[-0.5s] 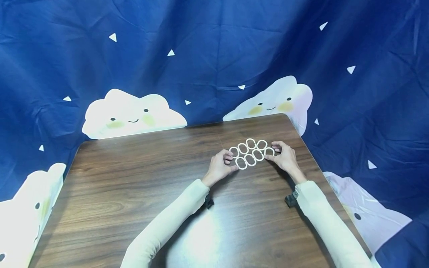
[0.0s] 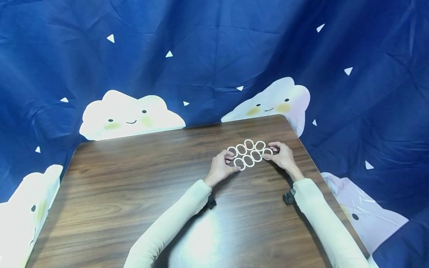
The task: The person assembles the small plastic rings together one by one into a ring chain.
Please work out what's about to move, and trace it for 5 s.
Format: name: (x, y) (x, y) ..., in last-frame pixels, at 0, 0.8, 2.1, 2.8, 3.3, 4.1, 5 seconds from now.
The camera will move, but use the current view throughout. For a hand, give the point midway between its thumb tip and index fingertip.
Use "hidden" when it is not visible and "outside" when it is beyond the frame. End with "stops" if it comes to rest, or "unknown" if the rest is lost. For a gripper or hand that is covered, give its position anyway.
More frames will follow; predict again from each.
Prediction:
white plastic ring: (239, 164) (239, 164) (238, 165) (236, 165) (234, 167) (231, 171) (232, 176)
white plastic ring: (267, 154) (268, 155) (268, 157) (269, 162) (267, 165) (260, 168) (249, 173)
left hand: (242, 162) (245, 162) (245, 163) (242, 165) (238, 162) (234, 165) (235, 171)
right hand: (271, 150) (271, 152) (271, 156) (271, 160) (274, 160) (270, 164) (260, 169)

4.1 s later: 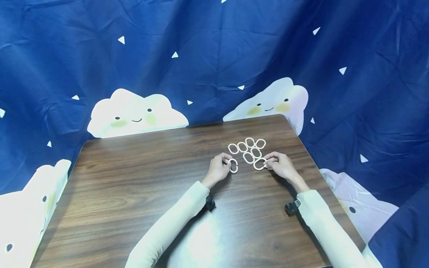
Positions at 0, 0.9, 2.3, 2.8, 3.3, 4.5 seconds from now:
white plastic ring: (233, 166) (233, 171) (237, 179) (237, 179) (238, 181) (234, 193)
white plastic ring: (260, 164) (250, 168) (241, 174) (239, 174) (239, 175) (237, 180)
left hand: (236, 161) (236, 167) (239, 175) (239, 176) (240, 177) (236, 187)
right hand: (270, 160) (261, 165) (251, 171) (249, 171) (248, 172) (246, 176)

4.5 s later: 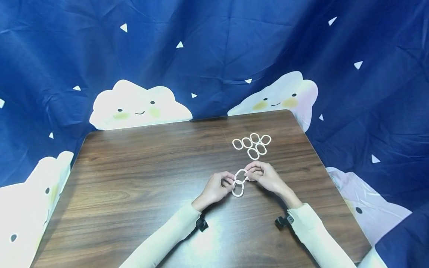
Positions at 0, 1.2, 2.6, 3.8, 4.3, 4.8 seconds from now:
right hand: (250, 173) (247, 176) (255, 164) (261, 156) (259, 156) (257, 159)

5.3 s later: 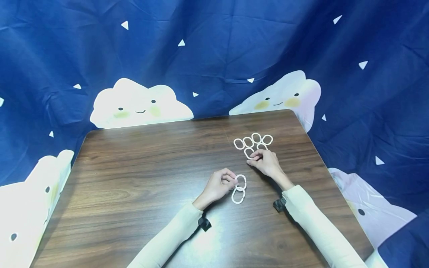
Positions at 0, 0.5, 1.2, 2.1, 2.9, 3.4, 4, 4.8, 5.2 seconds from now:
white plastic ring: (250, 153) (249, 153) (249, 153) (251, 156) (254, 163) (254, 165) (250, 166) (247, 171) (244, 173)
right hand: (254, 159) (256, 153) (254, 151) (255, 153) (259, 157) (262, 159) (261, 163) (257, 168) (254, 170)

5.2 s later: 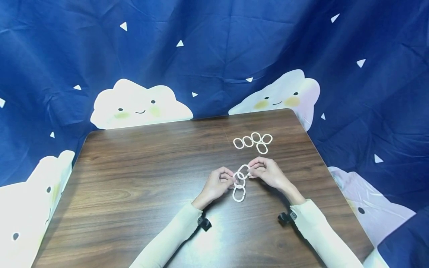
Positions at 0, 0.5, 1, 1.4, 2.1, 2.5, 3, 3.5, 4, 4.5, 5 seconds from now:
left hand: (240, 178) (239, 178) (239, 178) (240, 178) (241, 178) (242, 179) (242, 179) (241, 179) (240, 175) (243, 169) (244, 168)

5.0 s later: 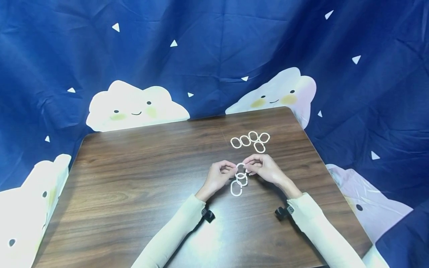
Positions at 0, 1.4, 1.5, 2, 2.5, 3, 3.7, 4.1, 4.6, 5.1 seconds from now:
white plastic ring: (259, 147) (259, 147) (259, 147) (259, 147) (258, 148) (257, 152) (256, 156) (253, 157) (250, 160) (251, 161)
right hand: (249, 165) (265, 150) (266, 148) (264, 145) (262, 145) (260, 149) (262, 150) (261, 153) (260, 156) (261, 157)

